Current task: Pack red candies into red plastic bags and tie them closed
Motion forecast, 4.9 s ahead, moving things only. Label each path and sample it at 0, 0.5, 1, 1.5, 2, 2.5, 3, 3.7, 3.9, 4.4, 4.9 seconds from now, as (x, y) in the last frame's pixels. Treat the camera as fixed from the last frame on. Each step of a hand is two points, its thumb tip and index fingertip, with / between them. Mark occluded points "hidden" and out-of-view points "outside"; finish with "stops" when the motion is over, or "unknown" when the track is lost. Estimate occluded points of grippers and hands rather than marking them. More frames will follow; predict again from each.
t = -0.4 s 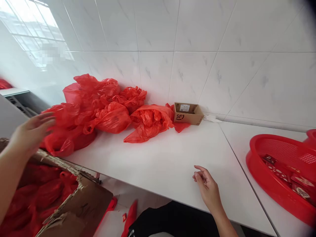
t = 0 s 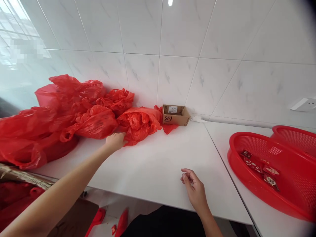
large red bag stuffed with bags: (140, 124) (143, 140) (147, 144) (143, 143) (138, 120) (140, 120) stops
red plastic bag: hidden hidden hidden hidden (173, 153) (187, 167) (173, 163) (188, 166) (189, 172) (193, 167) (180, 174)
left hand: (131, 139)/(128, 135) (137, 133)/(138, 130) (141, 167)/(153, 149) (155, 190)/(164, 180) (140, 133)/(144, 127) (172, 167)/(174, 169) (164, 157)/(167, 159) (152, 157)/(153, 152) (182, 170)/(184, 162) (167, 160)/(169, 144) (155, 153)/(155, 148)
right hand: (184, 174)/(181, 172) (185, 171)/(183, 166) (157, 180)/(158, 166) (151, 149)/(150, 143) (203, 154)/(203, 152) (210, 157)/(212, 155) (190, 172)/(193, 166) (217, 165)/(216, 167) (207, 164)/(206, 162) (227, 166)/(223, 161) (218, 200)/(201, 176)

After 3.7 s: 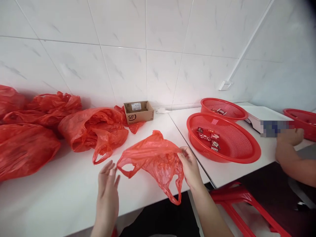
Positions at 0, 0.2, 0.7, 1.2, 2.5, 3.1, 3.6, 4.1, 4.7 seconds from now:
red plastic bag: (156, 161) (156, 168) (159, 161) (149, 173) (160, 185) (153, 173) (153, 174) (156, 173) (157, 171)
red candy packet with white dots: (204, 138) (204, 138) (204, 138) (204, 138) (196, 138) (162, 164) stops
red candy packet with white label: (215, 149) (215, 149) (215, 149) (215, 149) (215, 149) (215, 149) (195, 155) (182, 146) (147, 179)
left hand: (114, 169)/(115, 163) (150, 168)/(151, 160) (133, 164)/(134, 146) (118, 163)/(118, 157) (138, 172)/(136, 161) (137, 173)/(129, 157) (138, 175)/(131, 160) (139, 189)/(132, 170) (139, 179)/(127, 162)
right hand: (178, 151)/(178, 152) (170, 154)/(170, 152) (184, 149)/(181, 146) (184, 180)/(168, 165) (195, 142)/(192, 137) (172, 169)/(160, 160) (199, 157)/(189, 151) (180, 154)/(177, 146) (182, 138)/(178, 135)

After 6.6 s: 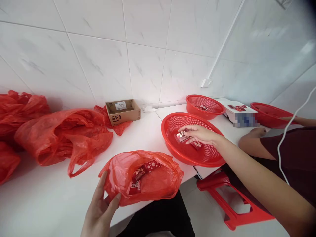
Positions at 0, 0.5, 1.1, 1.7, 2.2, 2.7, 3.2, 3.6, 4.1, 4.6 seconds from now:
red plastic bag: (142, 176) (142, 176) (143, 175) (140, 177) (141, 176) (141, 175) (143, 176) (140, 180) stops
red and white candy packet: (182, 136) (138, 173) (138, 173) (138, 173) (138, 173) (138, 173) (138, 173) hidden hidden hidden
bright red candy packet: (196, 144) (196, 144) (180, 136) (142, 148) stops
dark red candy packet: hidden hidden hidden hidden (199, 142) (200, 140) (164, 152) (148, 182) stops
left hand: (122, 185)/(108, 169) (123, 187)/(107, 168) (122, 184)/(107, 168) (121, 185)/(106, 168) (121, 184)/(107, 169) (121, 184)/(107, 170) (126, 184)/(109, 168) (119, 189)/(101, 170) (118, 195)/(103, 175) (116, 196)/(101, 176)
right hand: (183, 135)/(178, 134) (181, 134)/(177, 128) (186, 134)/(180, 130) (184, 131)/(181, 124) (188, 132)/(188, 133) (199, 147)/(198, 141) (158, 166)/(159, 162) (142, 160)/(135, 160) (140, 144)/(142, 140) (141, 150)/(139, 145)

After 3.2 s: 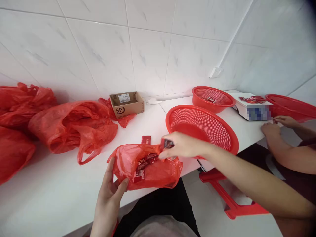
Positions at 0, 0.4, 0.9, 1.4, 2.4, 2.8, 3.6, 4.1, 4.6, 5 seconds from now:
red plastic bag: (147, 166) (143, 169) (141, 171) (142, 171) (144, 169) (141, 171) (145, 175) (148, 162) (147, 158) (147, 155)
bright red candy packet: (146, 140) (146, 140) (146, 140) (143, 140) (145, 168) stops
dark red candy packet: (168, 144) (151, 172) (151, 172) (151, 172) (151, 172) (151, 172) hidden hidden hidden hidden
left hand: (130, 173)/(114, 157) (124, 177)/(107, 159) (122, 182)/(109, 163) (121, 183)/(107, 164) (111, 180)/(103, 168) (108, 182)/(107, 183) (114, 186)/(110, 166) (132, 170)/(130, 168) (126, 164)/(127, 164) (131, 161)/(131, 163)
right hand: (161, 157)/(163, 154) (146, 151)/(139, 151) (144, 136)/(146, 132) (145, 142)/(143, 137) (187, 172)/(189, 163) (174, 166)/(175, 168) (149, 176)/(141, 176) (160, 161)/(155, 161) (159, 155)/(154, 151) (160, 152)/(155, 147)

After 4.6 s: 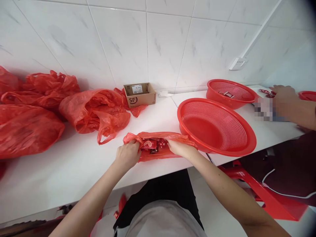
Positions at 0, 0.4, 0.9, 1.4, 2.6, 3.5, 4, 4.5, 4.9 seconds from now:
red plastic bag: (157, 146) (157, 144) (149, 146) (143, 139) (143, 138) (138, 147) (148, 151) (155, 153) (153, 144)
left hand: (138, 149)/(138, 149) (142, 147)/(142, 149) (115, 146)/(114, 145) (75, 104)/(82, 109) (143, 100)/(143, 111) (130, 122)/(142, 115) (113, 149)/(118, 154) (144, 138)/(146, 141) (141, 131)/(140, 135)
right hand: (168, 144)/(164, 141) (169, 142)/(165, 137) (184, 144)/(177, 137) (210, 99)/(199, 90) (154, 99)/(152, 94) (150, 112)/(153, 123) (178, 118)/(179, 126) (161, 135)/(160, 137) (165, 128)/(164, 130)

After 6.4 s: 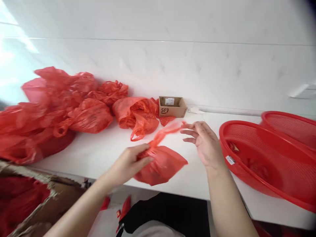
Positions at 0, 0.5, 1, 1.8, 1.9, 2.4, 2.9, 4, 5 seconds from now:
red plastic bag: hidden hidden hidden hidden hidden (145, 136) (126, 139) (177, 155) (182, 147)
right hand: (189, 123)/(185, 130) (177, 148)/(177, 151) (179, 148)/(176, 149) (153, 140)/(158, 127) (155, 137)/(155, 127) (151, 129)/(154, 125) (147, 124)/(152, 117) (180, 150)/(179, 147) (221, 158)/(222, 154)

